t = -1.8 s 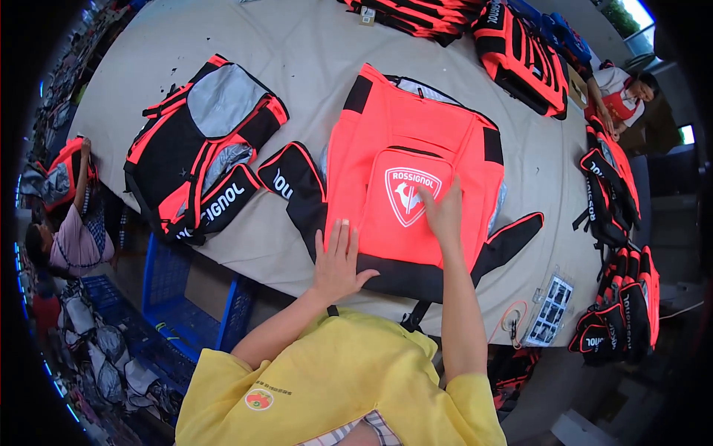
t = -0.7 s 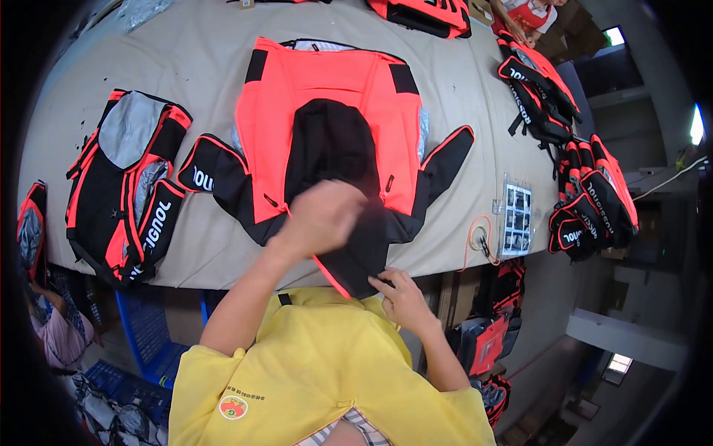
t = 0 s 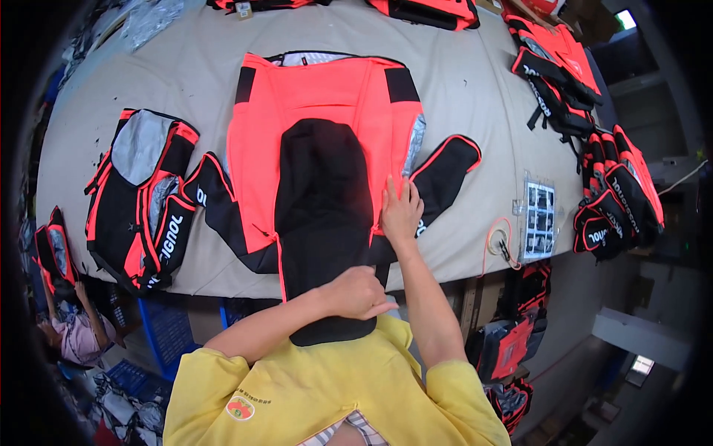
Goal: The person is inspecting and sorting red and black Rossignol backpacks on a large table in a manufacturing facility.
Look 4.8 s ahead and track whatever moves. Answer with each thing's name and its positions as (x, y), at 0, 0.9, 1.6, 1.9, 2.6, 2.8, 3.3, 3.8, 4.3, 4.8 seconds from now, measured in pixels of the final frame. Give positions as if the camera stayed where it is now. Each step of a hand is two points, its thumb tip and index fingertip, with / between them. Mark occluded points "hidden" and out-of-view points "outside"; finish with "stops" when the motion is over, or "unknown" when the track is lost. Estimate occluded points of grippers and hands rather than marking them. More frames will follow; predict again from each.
red and black Rossignol backpack: (325, 167) (323, 161) (328, 166) (316, 172) (319, 163) (324, 161) (314, 161) (330, 143) (337, 145) (340, 146)
left hand: (393, 311)/(369, 306) (369, 261)/(361, 229) (358, 258)/(355, 229) (344, 252)/(341, 230) (314, 174)/(322, 175) (311, 170)/(321, 177) (337, 197)/(333, 193) (320, 183)/(318, 182) (321, 169)/(315, 168) (305, 128)/(295, 107)
right hand: (387, 195)/(394, 179) (343, 170)/(344, 165) (361, 300)/(358, 295) (347, 211)/(350, 181) (396, 137)/(375, 149) (402, 141)/(381, 150) (357, 214)/(351, 212) (330, 169)/(332, 159) (355, 285)/(351, 281) (324, 137)/(340, 110)

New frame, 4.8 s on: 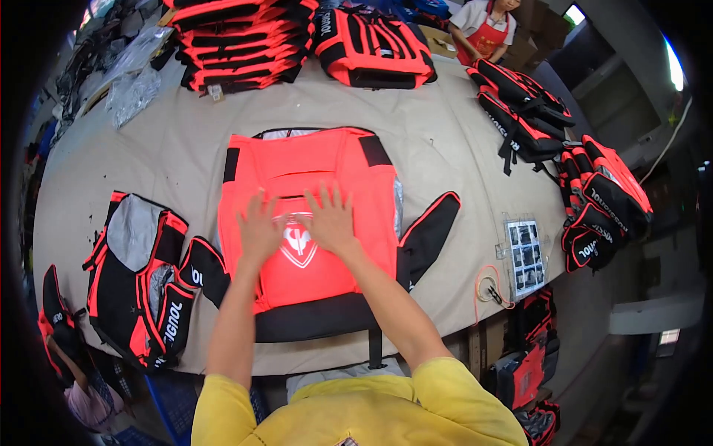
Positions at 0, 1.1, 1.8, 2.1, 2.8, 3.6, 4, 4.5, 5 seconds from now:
red and black Rossignol backpack: (312, 229) (323, 273) (327, 274) (328, 273) (329, 270) (327, 254) (315, 254) (308, 244) (325, 260)
left hand: (276, 216)/(264, 196) (293, 253)/(288, 249) (295, 257)/(297, 255) (232, 281)/(235, 280) (286, 259)/(265, 239) (282, 255)/(263, 235) (280, 256)/(260, 236) (281, 236)/(260, 218) (343, 278)/(327, 286)
right hand: (295, 224)/(305, 195) (346, 304)/(351, 281) (347, 303)/(353, 280) unknown

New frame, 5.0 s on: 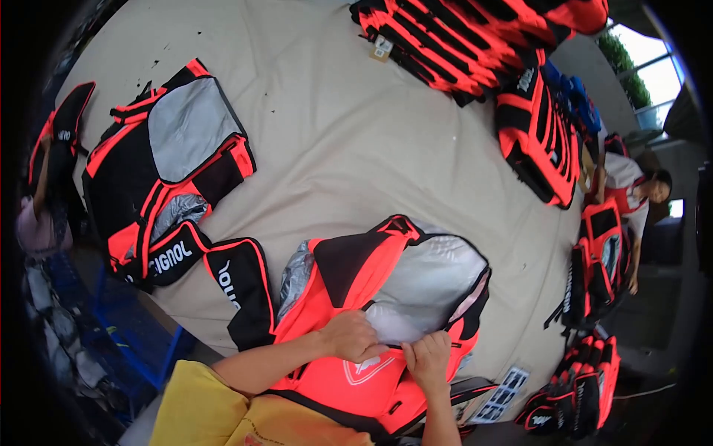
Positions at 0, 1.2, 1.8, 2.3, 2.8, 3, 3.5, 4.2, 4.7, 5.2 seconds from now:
red and black Rossignol backpack: (379, 323) (386, 324) (379, 330) (385, 327) (397, 329) (403, 327) (396, 326) (410, 354) (418, 364) (380, 337)
left hand: (385, 354)/(363, 347) (369, 247)/(369, 257) (377, 289)/(379, 285) (386, 289)/(380, 268) (404, 266)/(408, 243) (449, 296)/(452, 279) (437, 286)/(438, 285) (382, 328)/(380, 315) (366, 346)/(387, 324) (364, 347)/(371, 330)
right hand: (403, 345)/(417, 351) (385, 367)/(396, 374) (389, 364)/(399, 369) (401, 354)/(411, 366) (381, 320)/(383, 334) (377, 319)/(376, 330) (376, 322)/(376, 332) (360, 421)/(376, 413) (372, 431)/(393, 425) (363, 415)/(389, 406)

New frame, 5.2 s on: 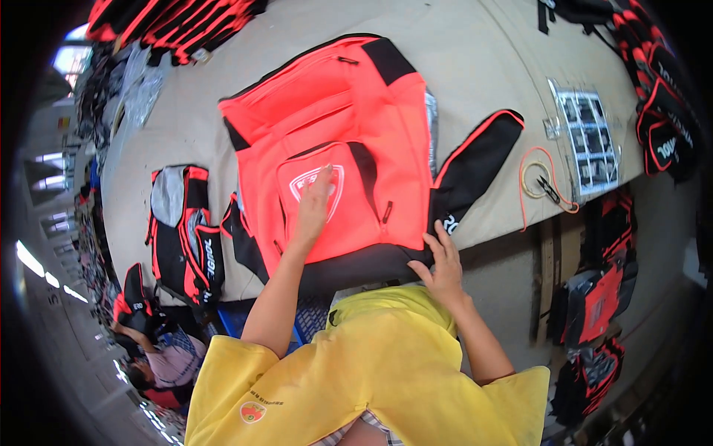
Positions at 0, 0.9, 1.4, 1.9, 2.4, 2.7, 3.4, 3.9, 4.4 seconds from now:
red and black Rossignol backpack: (332, 167) (355, 153) (402, 109) hidden hidden hidden hidden hidden hidden
red and black Rossignol backpack: (182, 234) (182, 234) (182, 234) (182, 234) (182, 234) (182, 234) (182, 234) (177, 245) (144, 237)
left hand: (330, 188)/(333, 171) (303, 274)/(306, 265) (435, 312)/(434, 302) (438, 229)/(432, 218) (423, 208)/(413, 198) (426, 245)/(417, 238) (325, 279)/(331, 283) (222, 264)/(212, 253) (149, 231)/(150, 232)
right hand: (411, 264)/(428, 234) (377, 260)/(372, 254) (632, 141)/(604, 85) unknown

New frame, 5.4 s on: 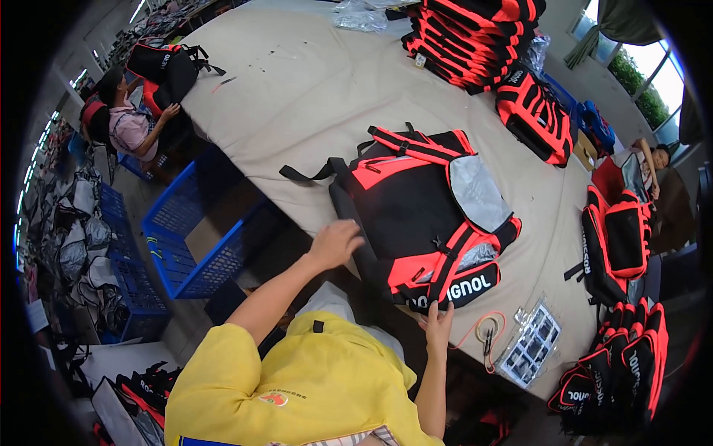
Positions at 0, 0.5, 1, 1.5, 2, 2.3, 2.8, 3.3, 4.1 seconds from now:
red and black Rossignol backpack: (421, 214) (426, 203) (393, 170) (396, 158) (394, 161) (380, 151) (377, 135) (390, 164) (409, 181)
left hand: (362, 245)/(356, 225) (357, 211)/(342, 214) (339, 169)/(336, 150) (412, 235)/(407, 241) (365, 177)/(367, 155) (321, 163)/(326, 171) (282, 139)/(282, 149) (335, 131)/(338, 117) (375, 193)/(379, 171)
right hand: (435, 304)/(450, 303) (472, 288)/(486, 290) (425, 220)/(437, 211) (403, 152)/(410, 147) (372, 185)/(372, 177) (371, 190)/(376, 185) (384, 193)/(394, 197) (365, 200)/(375, 197) (474, 157)/(490, 163)

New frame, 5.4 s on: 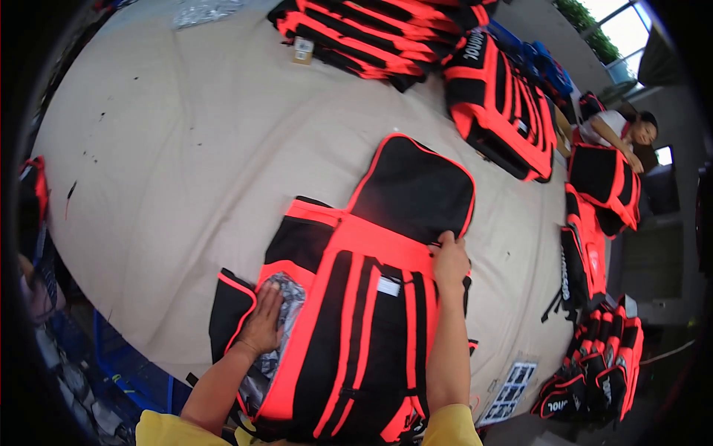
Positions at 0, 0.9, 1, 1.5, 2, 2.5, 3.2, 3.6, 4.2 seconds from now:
red and black Rossignol backpack: (351, 323) (353, 325) (351, 325) (347, 329) (350, 332) (338, 331) (350, 325) (350, 325) (353, 330)
left hand: (279, 326)/(277, 293) (273, 325)/(275, 290) (273, 324)/(275, 290) (269, 313)/(269, 286) (274, 315)/(277, 287) (276, 311)/(277, 280) (288, 321)/(283, 288) (285, 321)/(283, 289) (270, 309)/(278, 282)
right hand: (433, 244)/(442, 244) (436, 308)/(438, 308) (430, 321)/(431, 323) (422, 314)/(423, 320) (425, 317)/(427, 321) (449, 244)/(472, 237) (420, 269)/(407, 267) (416, 285)/(390, 279) (324, 358)/(354, 341)

